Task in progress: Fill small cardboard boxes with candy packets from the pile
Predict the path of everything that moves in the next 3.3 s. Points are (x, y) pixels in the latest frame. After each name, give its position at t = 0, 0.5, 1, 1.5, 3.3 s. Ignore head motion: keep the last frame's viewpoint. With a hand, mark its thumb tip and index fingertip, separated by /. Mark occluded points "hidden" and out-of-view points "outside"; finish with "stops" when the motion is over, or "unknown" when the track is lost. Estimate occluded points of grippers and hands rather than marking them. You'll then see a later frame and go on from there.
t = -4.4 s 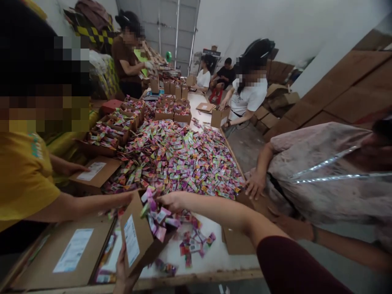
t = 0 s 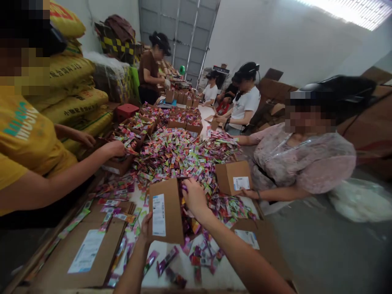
small cardboard box with white label: (167, 212) (160, 213) (163, 201) (166, 204) (153, 201)
handful of colorful candy packets: (186, 198) (165, 202) (164, 193) (167, 203) (155, 197)
left hand: (153, 213)/(158, 210) (149, 220)/(159, 216) (154, 214)/(158, 214) (152, 197)/(143, 193) (138, 210)/(132, 210)
right hand: (183, 190)/(178, 186) (170, 206)/(168, 191) (154, 212)/(155, 210) (190, 217)/(184, 209) (186, 183)/(188, 180)

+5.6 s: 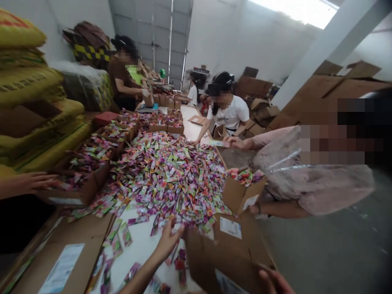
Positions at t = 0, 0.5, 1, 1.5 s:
small cardboard box with white label: hidden (167, 253) (165, 268) (165, 259)
left hand: (181, 224)/(176, 218) (143, 245)/(147, 231) (148, 260)/(149, 246) (148, 264)/(150, 252)

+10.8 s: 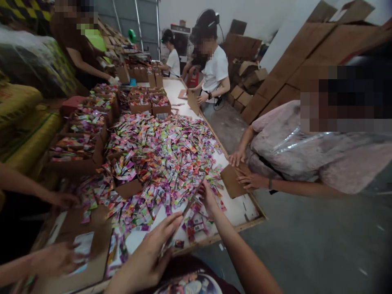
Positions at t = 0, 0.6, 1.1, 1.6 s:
small cardboard box with white label: (185, 212) (180, 227) stops
left hand: (168, 249)/(180, 224) (169, 231)/(168, 218) (165, 228)/(162, 220) (167, 223)/(165, 212)

